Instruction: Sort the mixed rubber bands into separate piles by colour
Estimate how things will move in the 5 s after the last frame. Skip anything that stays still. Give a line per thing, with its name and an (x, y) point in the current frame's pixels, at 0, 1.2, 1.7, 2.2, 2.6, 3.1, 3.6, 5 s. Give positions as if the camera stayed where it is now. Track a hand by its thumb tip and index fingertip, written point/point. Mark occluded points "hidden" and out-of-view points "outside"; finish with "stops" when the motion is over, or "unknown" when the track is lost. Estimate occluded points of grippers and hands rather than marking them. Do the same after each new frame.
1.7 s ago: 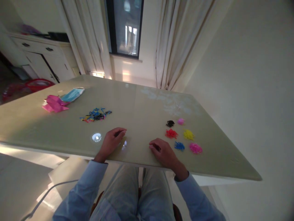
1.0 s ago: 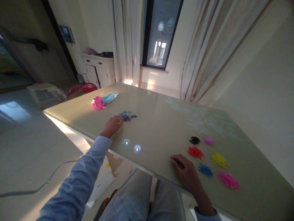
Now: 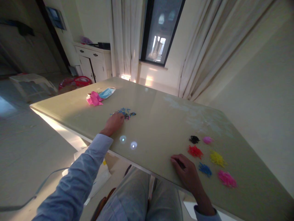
black rubber band: (133, 114) (133, 114) (133, 114) (133, 114) (133, 114) (133, 114) (133, 114) (191, 143)
left hand: (123, 118)/(124, 120) (192, 136)/(189, 138) (191, 136)/(191, 138) (193, 137)/(193, 139) (176, 137)/(175, 137) (144, 140)/(146, 140) (144, 140)/(147, 139) (143, 139)/(143, 138)
right hand: (173, 159)/(171, 160) (172, 159)/(168, 158) (172, 160)/(168, 159) (172, 160)/(169, 159) (174, 159)/(171, 159) (166, 147)/(164, 147) (138, 117)/(136, 115) (193, 144)/(190, 147)

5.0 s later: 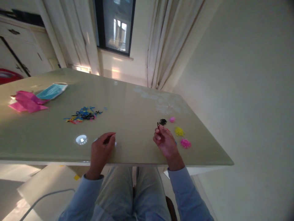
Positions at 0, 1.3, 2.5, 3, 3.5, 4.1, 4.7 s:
black rubber band: (158, 125) (166, 120) hidden hidden hidden hidden hidden
left hand: (114, 135)/(115, 134) (114, 136)/(114, 134) (87, 121)/(91, 118) (87, 118)/(90, 118) (86, 116)/(89, 117) (84, 116)/(88, 117) (108, 127)/(107, 132)
right hand: (160, 126)/(159, 129) (166, 119)/(166, 121) (151, 142)/(148, 142) stops

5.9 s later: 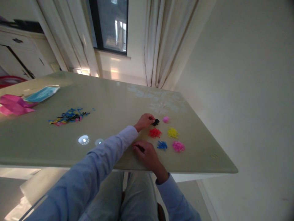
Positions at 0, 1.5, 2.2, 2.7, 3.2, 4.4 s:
black rubber band: hidden hidden hidden hidden (92, 110) (148, 123)
left hand: (154, 121)/(155, 121) (103, 139)/(107, 137) (102, 137)/(106, 135) (101, 137)/(105, 135) (101, 137)/(105, 134) (97, 136)/(99, 134)
right hand: (135, 148)/(131, 147) (90, 116)/(91, 118) (95, 113)/(93, 114) (92, 112)/(93, 114) (94, 111)/(94, 112) (149, 125)/(152, 130)

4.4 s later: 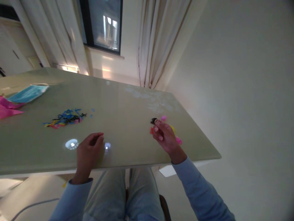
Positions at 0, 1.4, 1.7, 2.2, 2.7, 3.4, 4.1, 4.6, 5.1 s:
left hand: (104, 136)/(103, 135) (105, 137)/(105, 136) (104, 136)/(105, 136) (90, 121)/(92, 119) (82, 114)/(86, 116) (83, 109)/(87, 112) (82, 111)/(84, 113) (87, 113)/(86, 115) (88, 110)/(89, 112)
right hand: (157, 123)/(158, 127) (158, 119)/(157, 120) (146, 139)/(144, 138) (143, 142)/(141, 142) (145, 140)/(142, 140) stops

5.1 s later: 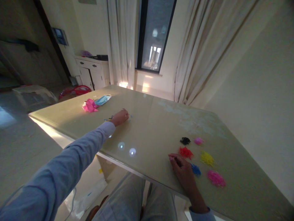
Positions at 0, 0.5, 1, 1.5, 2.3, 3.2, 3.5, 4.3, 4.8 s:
black rubber band: hidden (168, 131) (195, 138) (189, 139) hidden hidden hidden hidden hidden
black rubber band: hidden hidden hidden hidden hidden hidden hidden (125, 120) (142, 124)
left hand: (129, 116)/(129, 117) (169, 133)/(166, 135) (196, 141)/(192, 143) (187, 138)/(186, 141) (174, 138)/(173, 140) (134, 135)/(136, 136) (128, 131)/(130, 129) (127, 131)/(130, 129) (126, 131)/(126, 129)
right hand: (171, 157)/(168, 157) (171, 158)/(168, 157) (170, 160)/(167, 158) (170, 159)/(166, 156) (171, 157)/(167, 155) (131, 129)/(130, 125) (126, 124)/(125, 121) (126, 121)/(125, 122) (141, 127)/(143, 126)

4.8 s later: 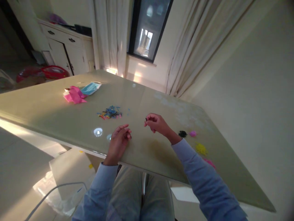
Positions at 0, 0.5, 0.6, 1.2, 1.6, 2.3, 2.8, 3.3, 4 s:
black rubber band: (147, 120) (196, 134) (199, 136) (186, 131) (184, 132) hidden hidden hidden hidden
left hand: (129, 128)/(128, 125) (130, 130)/(129, 127) (132, 131)/(130, 127) (134, 133)/(131, 129) (134, 132)/(132, 129) (142, 133)/(140, 132) (116, 115)/(119, 114) (112, 115)/(114, 117) (108, 113)/(111, 113)
right hand: (146, 123)/(148, 122) (196, 137)/(195, 137) (200, 138)/(198, 138) (189, 133)/(187, 134) (187, 133)/(184, 134) (168, 155)/(164, 155) stops

